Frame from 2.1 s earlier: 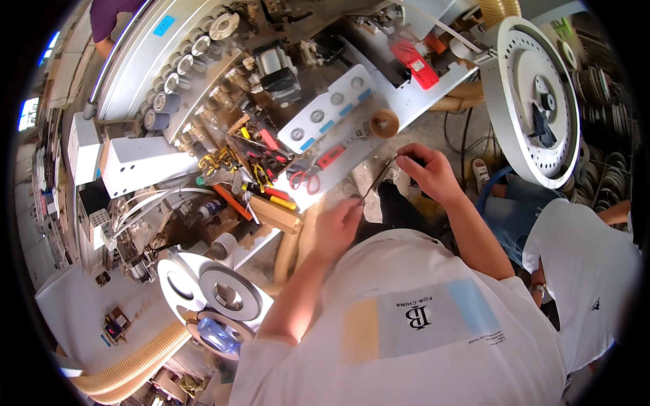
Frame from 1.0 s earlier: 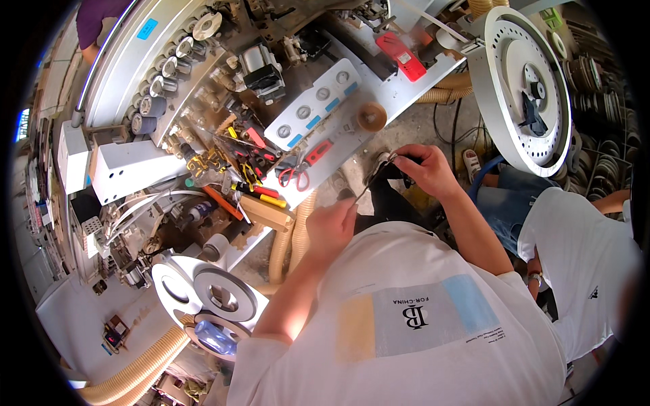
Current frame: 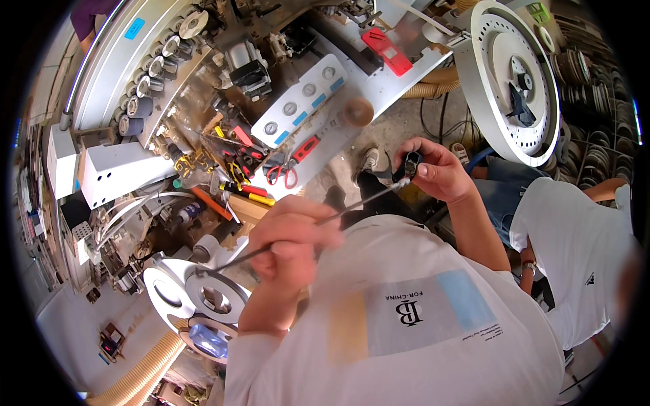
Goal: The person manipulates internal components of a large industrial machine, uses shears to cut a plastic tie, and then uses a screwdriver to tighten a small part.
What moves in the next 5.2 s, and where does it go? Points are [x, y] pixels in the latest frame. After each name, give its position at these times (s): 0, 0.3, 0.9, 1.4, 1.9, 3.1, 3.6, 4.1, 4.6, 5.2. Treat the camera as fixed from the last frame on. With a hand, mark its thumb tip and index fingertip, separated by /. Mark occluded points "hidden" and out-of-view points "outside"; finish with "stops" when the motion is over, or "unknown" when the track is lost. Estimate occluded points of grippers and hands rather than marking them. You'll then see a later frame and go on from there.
thin metal rod: [305, 229] [340, 243] [325, 227] [308, 162] [331, 185] [337, 164] [350, 153] [442, 196] [459, 207] [430, 179]
metal part wrapped in dark cloth: [410, 165] [409, 169] [403, 189] [406, 194] [414, 161] [426, 172] [464, 179] [461, 183] [463, 176] [461, 178]
left hand: [283, 246]/[320, 229] [369, 232]/[371, 222] [381, 194]/[390, 185] [360, 171]/[370, 177] [367, 168]/[380, 162] [359, 159]/[380, 159] [339, 148]/[367, 137] [452, 201]/[447, 183] [468, 194]/[479, 185] [463, 171]/[460, 165]
right hand: [423, 168]/[403, 149] [425, 172]/[401, 152] [402, 198]/[390, 179] [406, 205]/[398, 183] [412, 170]/[407, 148] [445, 174]/[413, 161] [478, 171]/[454, 183] [475, 175]/[446, 179] [477, 177]/[450, 167] [476, 178]/[452, 165]

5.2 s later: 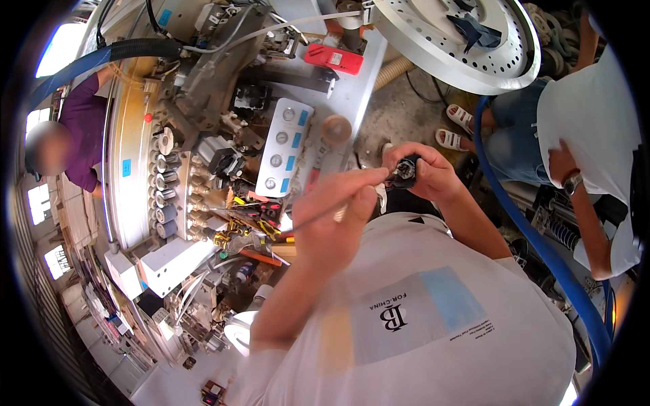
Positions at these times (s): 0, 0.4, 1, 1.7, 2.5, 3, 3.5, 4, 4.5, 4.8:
thin metal rod: [330, 211] [336, 218] [329, 207] [341, 276] [387, 203] [377, 176] [372, 177] [368, 178] [313, 190] [295, 194]
metal part wrapped in dark cloth: [405, 171] [415, 173] [433, 188] [446, 197] [436, 179] [437, 182] [417, 202] [420, 182] [445, 145] [412, 157]
left hand: [364, 184]/[371, 173] [375, 198]/[386, 183] [377, 195]/[398, 193] [409, 237]/[420, 230] [393, 191]/[404, 187] [354, 165]/[375, 165] [358, 168]/[380, 175] [348, 168]/[370, 172] [308, 184]/[325, 192] [294, 191]/[315, 200]
right hand: [422, 162]/[391, 162] [433, 164]/[404, 167] [449, 177]/[414, 177] [464, 185]/[429, 195] [439, 182]/[423, 168] [412, 190]/[419, 175] [395, 205]/[408, 191] [396, 204]/[398, 179] [427, 159]/[431, 137] [401, 171]/[402, 148]

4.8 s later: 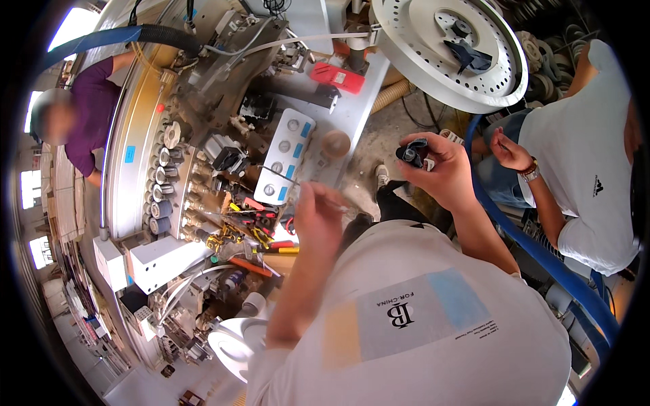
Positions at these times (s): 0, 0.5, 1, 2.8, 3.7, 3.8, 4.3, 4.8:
thin metal rod: [303, 187] [320, 218] hidden hidden hidden hidden hidden hidden
metal part wrapped in dark cloth: [412, 154] [415, 150] [382, 163] [417, 153] [405, 164] [405, 167] [410, 165] [414, 156]
red-handled scissors: [290, 221] [290, 221] [301, 222] [342, 183] [335, 185] [334, 184] [335, 174] [339, 172]
left hand: [302, 185]/[321, 194] [325, 210]/[333, 216] [299, 228]/[296, 226] [350, 207]/[328, 182] [346, 206]/[324, 184] [343, 207]/[322, 183] [341, 200]/[322, 175] [343, 203]/[325, 172]
right hand: [403, 166]/[404, 146] [409, 166]/[409, 137] [382, 180]/[376, 151] [403, 161]/[419, 144] [397, 174]/[397, 153] [399, 179]/[396, 157] [405, 183]/[397, 159] [414, 176]/[401, 156]

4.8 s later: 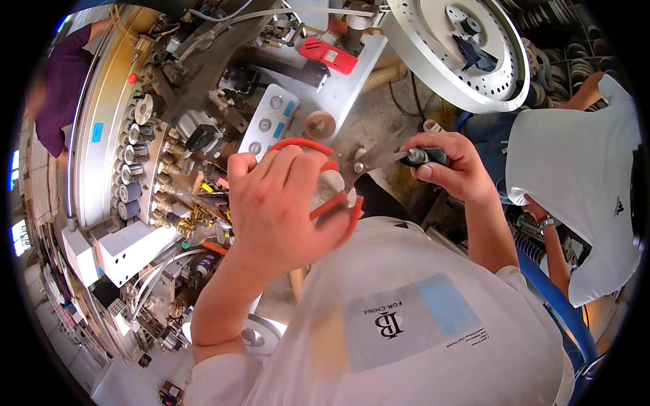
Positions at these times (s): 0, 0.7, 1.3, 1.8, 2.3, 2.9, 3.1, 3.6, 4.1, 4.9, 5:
metal part wrapped in dark cloth: [422, 156] [426, 158] [428, 176] [431, 192] [428, 194] [421, 196] [424, 192] [430, 188] stops
red-handled scissors: [346, 174] [346, 175] [354, 192] [357, 199] [360, 203] [337, 197] [355, 202] [357, 208] stops
left hand: [342, 206]/[326, 170] [349, 205]/[332, 169] [353, 219]/[340, 188] [356, 222]/[344, 192] [358, 231]/[348, 197] [347, 241]/[327, 195] [359, 233]/[341, 201] [360, 232]/[344, 201] [358, 232]/[349, 200] stops
right hand: [420, 179]/[408, 154] [426, 176]/[412, 150] [442, 190]/[412, 175] [444, 177]/[429, 208] [441, 173]/[428, 209] [435, 186]/[409, 209] [438, 182]/[417, 207] [445, 177]/[419, 200] [438, 174]/[413, 200] [442, 169]/[412, 187] [439, 171]/[410, 187]

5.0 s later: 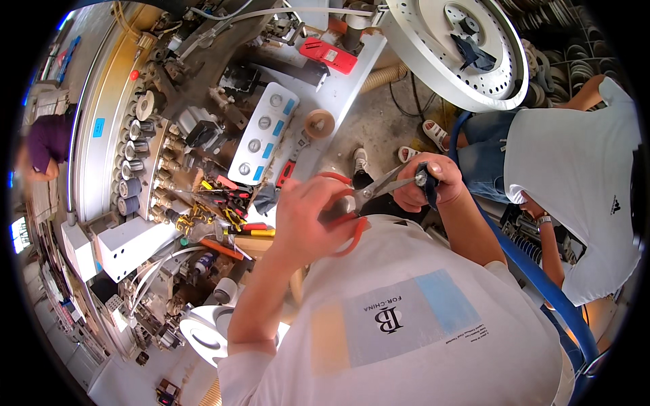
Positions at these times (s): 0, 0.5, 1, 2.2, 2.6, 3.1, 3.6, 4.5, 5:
metal part wrapped in dark cloth: [425, 182] [419, 180] [401, 181] [415, 159] [422, 159] [425, 161] [419, 157] [417, 163] [414, 151]
red-handled scissors: [356, 199] [362, 205] [370, 189] [318, 183] [331, 174] [358, 203] [355, 199] [352, 193] [351, 187]
left hand: [359, 224]/[348, 195] [362, 226]/[352, 200] [382, 193]/[366, 177] [330, 193]/[314, 185] [343, 198]/[323, 182] [363, 228]/[342, 202] [358, 224]/[336, 204] [356, 215]/[332, 192] [357, 213]/[332, 191]
right hand: [437, 165]/[407, 181] [429, 166]/[406, 195] [405, 178]/[387, 187] [408, 173]/[407, 149] [409, 177]/[418, 149] [406, 177]/[416, 151] [408, 171]/[416, 146] [418, 181]/[406, 160] [414, 169]/[403, 147]

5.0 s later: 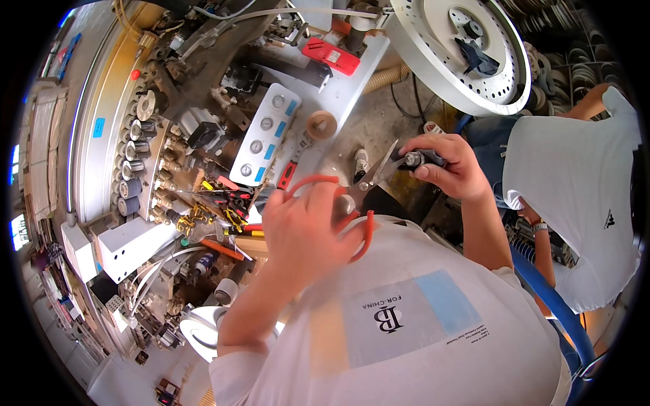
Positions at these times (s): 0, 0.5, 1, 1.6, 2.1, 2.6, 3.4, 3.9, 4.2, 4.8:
metal part wrapped in dark cloth: [418, 158] [416, 157] [423, 173] [427, 179] [424, 168] [427, 160] [423, 163] [417, 176] [414, 177] [429, 158]
red-handled scissors: [355, 194] [357, 200] [351, 196] [361, 199] [360, 194] [359, 190] [356, 189] [349, 189] [348, 189] [324, 192]
left hand: [362, 220]/[337, 198] [373, 233]/[346, 203] [358, 223]/[337, 194] [364, 220]/[341, 193] [365, 215]/[339, 190] [368, 216]/[340, 189] [364, 211]/[340, 184] [352, 205]/[333, 182] [353, 213]/[336, 183] [339, 203]/[339, 191]
right hand: [418, 176]/[407, 154] [413, 176]/[404, 149] [431, 183]/[407, 171] [437, 151]/[409, 168] [442, 155]/[414, 152] [444, 142]/[416, 152] [437, 133]/[413, 159] [417, 141]/[403, 171] [410, 144]/[401, 172] [435, 129]/[427, 164]

